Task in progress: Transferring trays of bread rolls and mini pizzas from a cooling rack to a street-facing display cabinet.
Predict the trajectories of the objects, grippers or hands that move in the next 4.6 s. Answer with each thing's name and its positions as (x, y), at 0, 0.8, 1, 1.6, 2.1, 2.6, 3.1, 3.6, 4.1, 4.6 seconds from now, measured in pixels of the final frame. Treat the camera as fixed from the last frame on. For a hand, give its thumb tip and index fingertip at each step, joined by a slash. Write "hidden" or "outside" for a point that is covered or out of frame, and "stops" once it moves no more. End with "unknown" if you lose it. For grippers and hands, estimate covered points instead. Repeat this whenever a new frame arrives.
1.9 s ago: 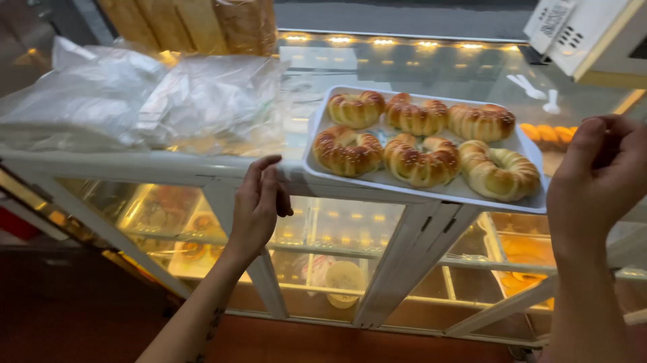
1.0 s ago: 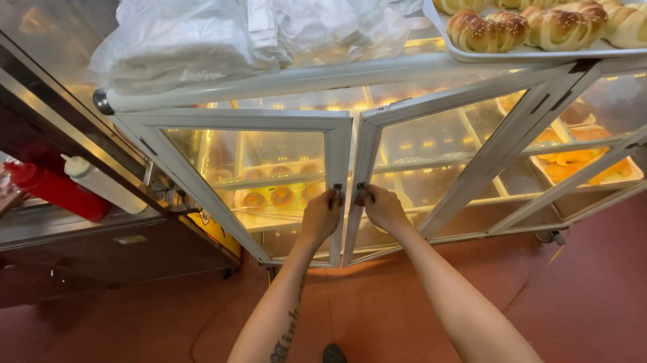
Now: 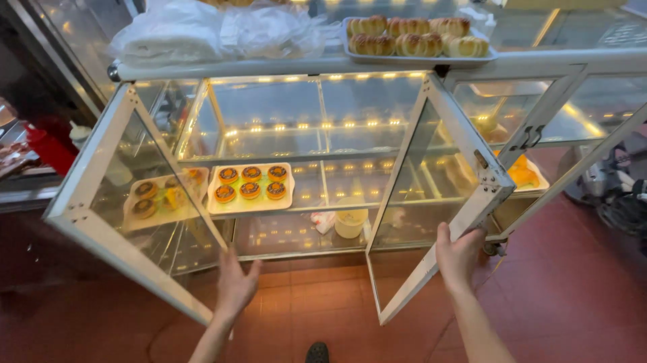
white tray of ring-shaped pastries: (418, 40) (415, 46) (415, 43) (316, 154) (263, 156) (243, 137) (245, 142) (235, 128) stops
white-framed glass cabinet door: (430, 202) (458, 202) (458, 202) (458, 202) (458, 202) (458, 202) (458, 202) (458, 202) (480, 178) (483, 185)
left hand: (259, 261)/(229, 244) (400, 73)/(407, 78) (387, 70)/(394, 75) (262, 192)/(272, 193) (246, 196)/(256, 195) (233, 177)/(241, 185) (234, 181)/(242, 189) (269, 184)/(272, 200) (335, 166)/(334, 173) (322, 156)/(317, 154)
right hand: (444, 224)/(466, 224) (564, 204)/(613, 203) (552, 190)/(597, 182) (435, 179)/(408, 176) (340, 180)/(325, 189) (315, 163)/(302, 174) (317, 168)/(305, 180) (391, 125)/(398, 127) (503, 118)/(508, 95) (468, 124)/(478, 98)

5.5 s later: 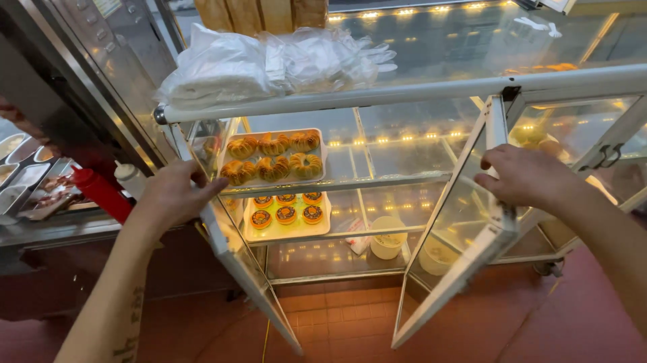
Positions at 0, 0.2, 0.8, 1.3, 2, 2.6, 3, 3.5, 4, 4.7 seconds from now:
white-framed glass cabinet door: (231, 240) (259, 225) (273, 194) (276, 178) (295, 154) hidden hidden hidden hidden hidden
white-framed glass cabinet door: (455, 227) (439, 208) (414, 185) (401, 177) (394, 153) hidden hidden hidden hidden hidden
left hand: (224, 183)/(202, 184) (285, 173)/(254, 177) (329, 126)/(321, 117) (342, 127)/(343, 102) (437, 202)/(454, 172) unknown
right hand: (477, 179)/(487, 166) (438, 177)/(450, 165) (380, 157)/(382, 119) (377, 157)/(390, 115) (453, 203)/(463, 198) unknown

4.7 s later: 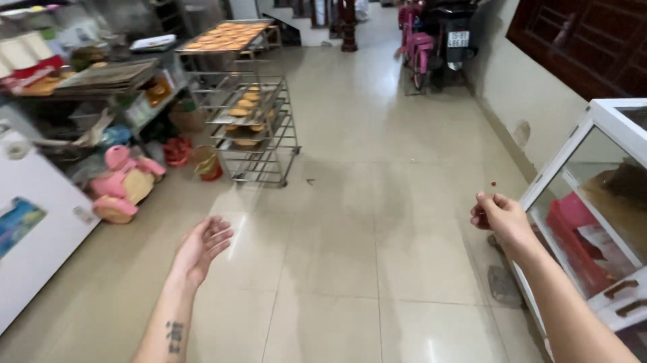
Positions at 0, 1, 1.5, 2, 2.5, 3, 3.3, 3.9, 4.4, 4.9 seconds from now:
stained metal baking tray: (248, 143) (248, 143) (248, 143) (248, 143) (248, 143) (248, 143) (248, 143) (248, 143) (248, 143) (261, 150)
left hand: (206, 219)/(220, 220) (291, 77)/(294, 80) (313, 38)/(314, 41) (285, 26)/(286, 30) (246, 19)/(246, 21) (217, 46)/(217, 51) (211, 54)/(210, 58) (263, 77)/(264, 81) (265, 131)/(265, 133) (265, 156)/(266, 159)
right hand: (482, 192)/(476, 205) (406, 56)/(407, 61) (387, 34)/(387, 38) (326, 15)/(327, 19) (288, 8)/(289, 11) (227, 23)/(229, 25) (203, 31)/(204, 33) (216, 66)/(218, 68) (230, 103)/(232, 106) (236, 124)/(238, 127)

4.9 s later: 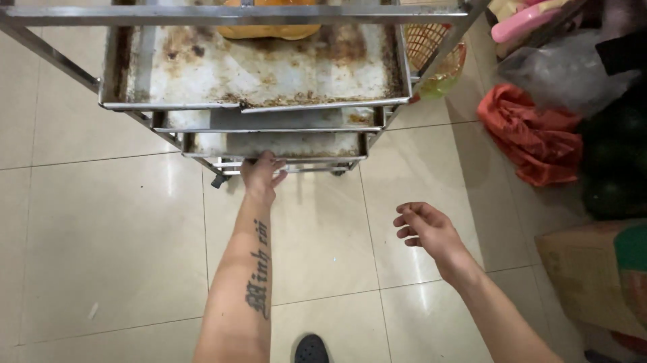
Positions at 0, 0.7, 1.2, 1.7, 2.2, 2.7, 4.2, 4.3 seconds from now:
stained metal baking tray: (275, 144) (274, 254) outside hidden hidden hidden outside outside
left hand: (270, 154)/(269, 153) (255, 359)/(264, 344) outside unknown
right hand: (407, 211)/(398, 214) (382, 305)/(377, 308) outside unknown

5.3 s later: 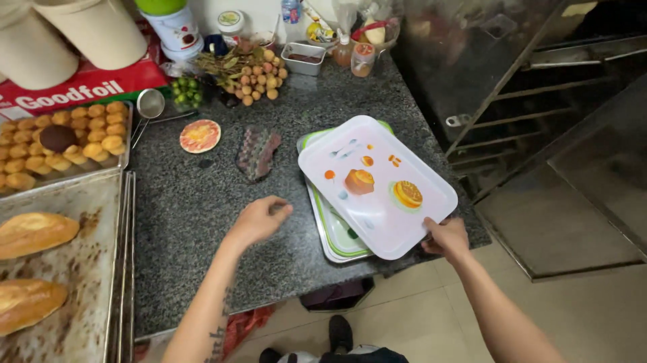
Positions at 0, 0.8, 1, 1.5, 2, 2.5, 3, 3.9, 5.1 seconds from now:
white plastic tray with cake print: (377, 187) (365, 157) (295, 182) (234, 244) (240, 245) (233, 240) stops
golden oval bread roll: outside outside outside outside outside outside outside (13, 301) (148, 249)
left hand: (291, 208)/(285, 204) (230, 207)/(225, 198) (179, 217)/(169, 211) (151, 278)/(146, 278) (166, 275)/(155, 274) outside outside outside (9, 265)/(9, 253)
right hand: (425, 219)/(429, 232) (436, 161)/(441, 162) (361, 163)/(366, 162) (280, 213)/(289, 211) (275, 220)/(291, 221) (36, 292)/(55, 298) outside outside (111, 195)/(122, 206)

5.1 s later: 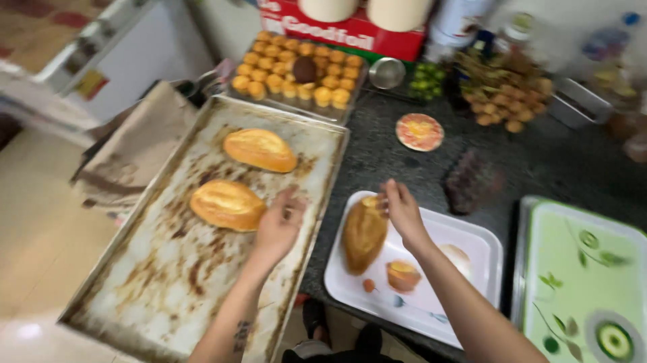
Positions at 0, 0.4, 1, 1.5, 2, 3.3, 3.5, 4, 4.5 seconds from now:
golden oval bread roll: (228, 205) (228, 205) (229, 208) (278, 176) (421, 248) (404, 274) stops
golden oval bread roll: (260, 150) (260, 150) (260, 150) (260, 150) (260, 150) (260, 150) (260, 154) (262, 148) (441, 198)
left hand: (302, 204)/(295, 187) (195, 225)/(190, 224) (190, 217)/(193, 216) (249, 186)/(220, 171) (437, 228)/(413, 206) (233, 166)/(235, 165) (230, 160)/(232, 159) (217, 149)/(235, 148) (435, 191)/(431, 191)
right hand: (391, 182)/(381, 190) (237, 171)/(243, 179) (219, 175)/(225, 178) (317, 162)/(299, 171) (486, 255)/(453, 258) (267, 110)/(271, 121) (256, 112)/(264, 129) (263, 99)/(263, 123) (523, 203)/(473, 207)

